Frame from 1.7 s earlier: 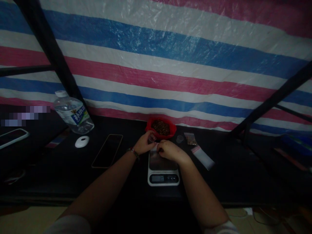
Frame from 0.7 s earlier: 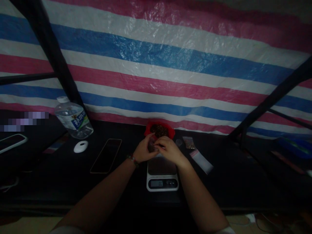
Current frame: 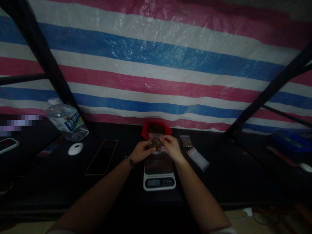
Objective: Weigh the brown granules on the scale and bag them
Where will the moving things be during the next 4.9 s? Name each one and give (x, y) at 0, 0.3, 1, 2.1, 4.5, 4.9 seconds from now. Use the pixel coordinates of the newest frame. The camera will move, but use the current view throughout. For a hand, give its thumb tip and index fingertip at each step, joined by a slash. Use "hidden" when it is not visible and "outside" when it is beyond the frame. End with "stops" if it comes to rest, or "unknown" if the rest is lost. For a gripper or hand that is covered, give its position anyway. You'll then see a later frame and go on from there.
small clear zip bag: (156, 143) (157, 146) (157, 152) (155, 154) hidden (185, 140)
left hand: (155, 149)/(156, 146) (155, 148)/(155, 147) (152, 142)/(150, 144) (154, 144)/(154, 144) (148, 137)/(147, 141) (148, 137)/(147, 142)
right hand: (161, 139)/(159, 140) (160, 140)/(159, 139) (159, 141)/(159, 142) (155, 144)/(154, 145) unknown

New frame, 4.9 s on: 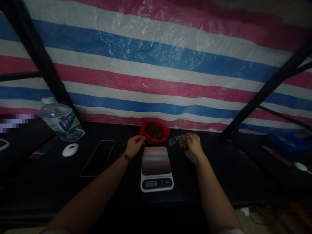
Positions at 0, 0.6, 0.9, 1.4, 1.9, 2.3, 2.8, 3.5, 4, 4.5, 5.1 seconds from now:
small clear zip bag: (190, 156) (190, 156) (190, 156) (192, 157) (191, 158) (192, 158) (192, 158) (152, 153) (150, 132) (151, 146) (151, 147)
left hand: (145, 137)/(145, 142) (149, 141)/(151, 142) (147, 140)/(150, 141) (145, 138)/(148, 140) (144, 138)/(148, 141) (142, 137)/(147, 141) (142, 137)/(147, 141) (150, 148)/(153, 144) (144, 136)/(143, 137) (150, 143)/(150, 143) (151, 145)/(151, 147)
right hand: (188, 137)/(184, 134) (176, 143)/(174, 137) (191, 140)/(190, 136) (190, 160)/(194, 152) (194, 157)/(194, 153) (194, 157)/(193, 155) (195, 159)/(193, 159) (158, 149)/(157, 150) (160, 138)/(159, 134) (149, 148)/(148, 141) (153, 145)/(149, 145)

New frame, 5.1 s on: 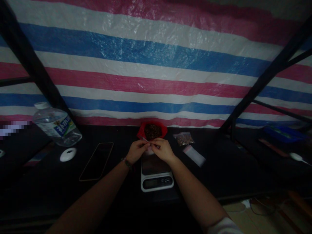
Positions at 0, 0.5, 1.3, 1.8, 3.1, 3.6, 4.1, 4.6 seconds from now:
small clear zip bag: (148, 147) (148, 148) (148, 145) (149, 149) (140, 139) stops
left hand: (150, 145)/(150, 147) (147, 146)/(148, 150) (150, 149)/(149, 154) (153, 154)/(154, 137) (144, 142)/(143, 137) (144, 141)/(142, 137) (141, 139)/(141, 137) (142, 139)/(142, 136)
right hand: (152, 145)/(148, 145) (152, 145)/(151, 147) (151, 148)/(148, 146) (152, 149)/(149, 147) (158, 136)/(154, 135) (152, 139)/(147, 137) (149, 140)/(145, 134) (149, 138)/(147, 131)

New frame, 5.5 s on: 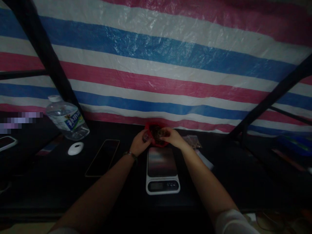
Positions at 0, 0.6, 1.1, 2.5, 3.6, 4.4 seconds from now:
small clear measuring cup: (162, 134) (168, 153) stops
handful of brown granules: hidden hidden hidden hidden (155, 136) (151, 155)
right hand: (161, 139)/(160, 132) (170, 142)/(167, 133) (152, 138)/(148, 136) (160, 139)/(157, 138) (156, 138)/(152, 137) (154, 156)/(151, 157)

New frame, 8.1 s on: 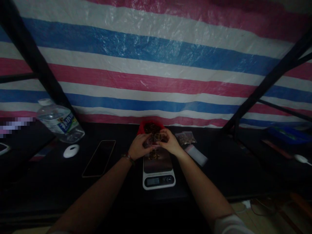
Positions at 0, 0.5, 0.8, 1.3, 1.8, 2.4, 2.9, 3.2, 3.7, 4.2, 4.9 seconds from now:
small clear zip bag: (149, 141) (150, 145) (150, 146) (152, 146) (151, 144) (139, 137) (137, 135) (140, 135) (147, 141) (150, 145) (144, 138)
small clear measuring cup: (158, 138) (158, 143) (159, 144) (162, 147) (162, 142) (175, 138) stops
handful of brown granules: (153, 155) (153, 155) (153, 155) (153, 155) (153, 155) (153, 155) (153, 155) (153, 155) (155, 144) hidden hidden
left hand: (155, 148)/(153, 134) (156, 149)/(155, 136) (157, 152)/(156, 138) (157, 152)/(157, 139) (155, 149)/(154, 137) (145, 137)/(141, 130) (143, 134)/(139, 128) (146, 136)/(142, 129) (152, 147)/(151, 134) (152, 149)/(154, 137) (150, 141)/(147, 131)
right hand: (158, 143)/(160, 132) (157, 148)/(156, 138) (157, 149)/(157, 142) (159, 148)/(155, 139) (165, 146)/(160, 132) (173, 140)/(173, 131) (152, 160)/(149, 154) (155, 155)/(152, 155) (156, 145)/(152, 144) (150, 146)/(147, 142) (160, 151)/(157, 149)

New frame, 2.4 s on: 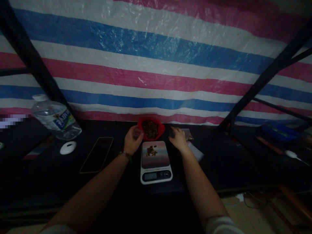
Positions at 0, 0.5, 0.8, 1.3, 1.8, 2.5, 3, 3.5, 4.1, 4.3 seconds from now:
small clear zip bag: (136, 133) (134, 132) (137, 132) (144, 138) (147, 141) (141, 135) (141, 135) (143, 137) (147, 143) (144, 137)
handful of brown granules: (151, 151) (150, 150) (150, 151) (151, 140) hidden hidden hidden hidden hidden hidden
left hand: (142, 134)/(139, 127) (141, 131)/(136, 125) (143, 133)/(140, 126) (149, 143)/(148, 131) (149, 146)/(151, 134) (147, 137)/(144, 127) (147, 137)/(145, 128) (148, 139)/(147, 129) (152, 147)/(154, 135) (149, 140)/(148, 130)
right hand: (170, 137)/(170, 128) (150, 156)/(146, 150) (152, 151)/(149, 151) (153, 142)/(149, 140) (147, 142)/(145, 138) (157, 147)/(154, 145) (160, 156)/(155, 154) (157, 151)/(154, 152) (151, 142)/(148, 142) (155, 140)/(152, 139)

